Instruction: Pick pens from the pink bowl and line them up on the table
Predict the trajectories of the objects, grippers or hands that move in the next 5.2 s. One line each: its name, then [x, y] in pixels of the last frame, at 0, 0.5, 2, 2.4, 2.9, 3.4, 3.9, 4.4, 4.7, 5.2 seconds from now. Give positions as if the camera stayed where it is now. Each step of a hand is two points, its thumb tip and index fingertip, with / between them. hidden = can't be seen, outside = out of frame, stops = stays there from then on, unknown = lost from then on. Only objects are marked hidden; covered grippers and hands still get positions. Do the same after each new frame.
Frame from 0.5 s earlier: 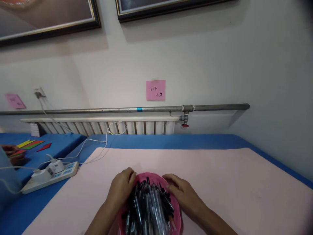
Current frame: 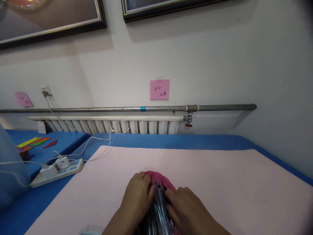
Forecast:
clear-barrel pen: hidden hidden [170, 192] [169, 195] [150, 182] [127, 175] [123, 174] [125, 175] [126, 177] [126, 177]
black ink refill: hidden hidden [195, 167] [190, 168] [155, 169] hidden hidden hidden hidden hidden
left hand: [153, 184]/[152, 188] [153, 187]/[153, 191] [172, 188]/[176, 194] [172, 194]/[175, 198] [153, 173]/[157, 173] [130, 163]/[133, 163] [125, 163]/[128, 163] [126, 164]/[130, 165] stops
right hand: [172, 204]/[168, 208] [173, 203]/[162, 197] [187, 170]/[187, 171] [185, 174]/[184, 174] [183, 171]/[180, 167] [177, 182]/[173, 187] [155, 178]/[149, 182] [149, 182]/[144, 185] [146, 187]/[143, 192] [146, 201]/[146, 200]

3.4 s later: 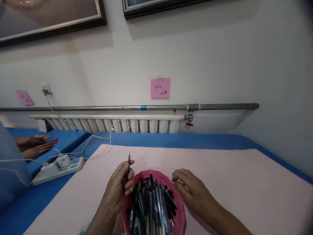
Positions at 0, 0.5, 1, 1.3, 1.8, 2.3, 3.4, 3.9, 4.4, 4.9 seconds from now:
clear-barrel pen: [127, 174] [123, 173] [125, 174] [126, 176] [126, 176] [138, 181] [148, 180] [146, 182] [141, 177] [134, 178]
black pen grip: hidden hidden hidden hidden hidden [154, 163] [152, 168] [148, 174] [142, 173] hidden
left hand: [130, 162]/[133, 162] [125, 162]/[128, 162] [126, 163]/[130, 164] [127, 163]/[131, 164] [127, 163]/[132, 164] [141, 170]/[144, 173] [152, 184]/[152, 173] [151, 184]/[151, 172] [146, 177]/[147, 169] [137, 169]/[140, 174]
right hand: [177, 181]/[173, 186] [155, 177]/[149, 181] [149, 181]/[144, 184] [145, 186]/[143, 191] [146, 200]/[146, 199] [154, 164]/[153, 161] [151, 167]/[152, 160] [147, 177]/[147, 169] [153, 169]/[153, 163] [173, 181]/[169, 186]

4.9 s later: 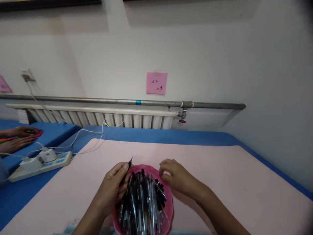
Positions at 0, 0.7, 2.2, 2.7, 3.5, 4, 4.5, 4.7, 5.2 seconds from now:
clear-barrel pen: [126, 172] [127, 172] [144, 177] [145, 175] [145, 178] [143, 179] [143, 180] [143, 180] [142, 182]
left hand: [129, 163]/[132, 168] [130, 163]/[133, 169] [146, 171]/[146, 180] [146, 171]/[146, 179] [147, 172]/[147, 181] [145, 171]/[147, 180] [145, 173]/[147, 181] stops
right hand: [165, 175]/[160, 179] [156, 180]/[151, 182] [147, 166]/[146, 167] [148, 164]/[145, 164] [146, 165]/[149, 170] [146, 167]/[145, 168] [146, 168]/[144, 170] [147, 167]/[146, 170] [148, 168]/[146, 167]

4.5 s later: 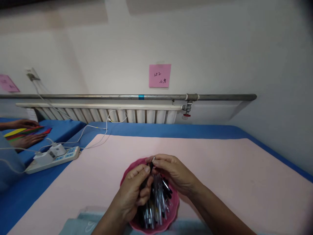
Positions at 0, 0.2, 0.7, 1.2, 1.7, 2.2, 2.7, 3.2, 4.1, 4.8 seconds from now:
clear-barrel pen: [149, 172] [149, 172] [148, 174] [148, 175] [143, 166] [143, 166] [142, 166] [146, 167] [164, 159] [163, 160]
black pen end plug: hidden hidden hidden hidden hidden hidden [164, 165] [159, 166] [149, 168] [146, 167]
left hand: [151, 166]/[153, 173] [151, 166]/[152, 173] [151, 167]/[153, 174] [151, 167]/[153, 174] [146, 164]/[146, 173] [146, 162]/[145, 172] [146, 162]/[146, 170] [152, 167]/[148, 177] [148, 167]/[148, 165] [147, 163]/[146, 168]
right hand: [152, 161]/[149, 163] [152, 160]/[151, 163] [153, 161]/[151, 160] [153, 163]/[151, 163] [168, 171]/[164, 174] [168, 177]/[160, 174] [166, 168]/[163, 169] [154, 175]/[150, 169] [174, 147]/[171, 150] [170, 152]/[167, 157]

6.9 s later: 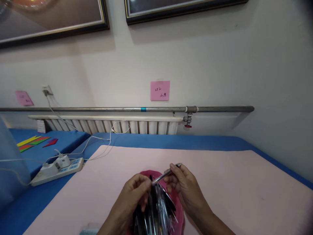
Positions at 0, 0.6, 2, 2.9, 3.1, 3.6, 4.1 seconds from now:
clear-barrel pen: [164, 175] [159, 185] [136, 183] [156, 185] [155, 185] [148, 173] [113, 160]
clear and black pen cap: hidden hidden hidden [169, 165] [168, 166] [150, 165] [114, 153]
left hand: [150, 178]/[151, 188] [156, 185]/[157, 195] [142, 195]/[138, 199] [154, 181]/[156, 192] [154, 180]/[157, 192] [150, 174]/[153, 183] [113, 160]/[117, 175]
right hand: [169, 163]/[171, 172] [162, 168]/[164, 178] [158, 177]/[158, 182] [169, 163]/[171, 158] [168, 164]/[170, 159] [159, 174]/[158, 166] [205, 152]/[191, 166]

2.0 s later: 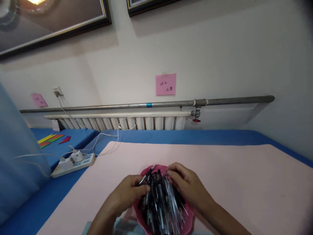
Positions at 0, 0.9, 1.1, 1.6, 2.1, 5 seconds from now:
clear-barrel pen: [145, 177] [165, 178] [164, 178] [157, 167] [122, 155] [271, 163]
clear and black pen cap: hidden [178, 159] [177, 161] [158, 160] [123, 148] hidden
left hand: [152, 188]/[148, 192] [163, 175]/[165, 186] [162, 174]/[166, 186] [159, 168]/[161, 177] [122, 155]/[127, 169] unknown
right hand: [167, 171]/[167, 176] [178, 158]/[179, 153] [177, 159]/[178, 154] [167, 168]/[166, 160] [217, 146]/[202, 160] [269, 173]/[263, 179]

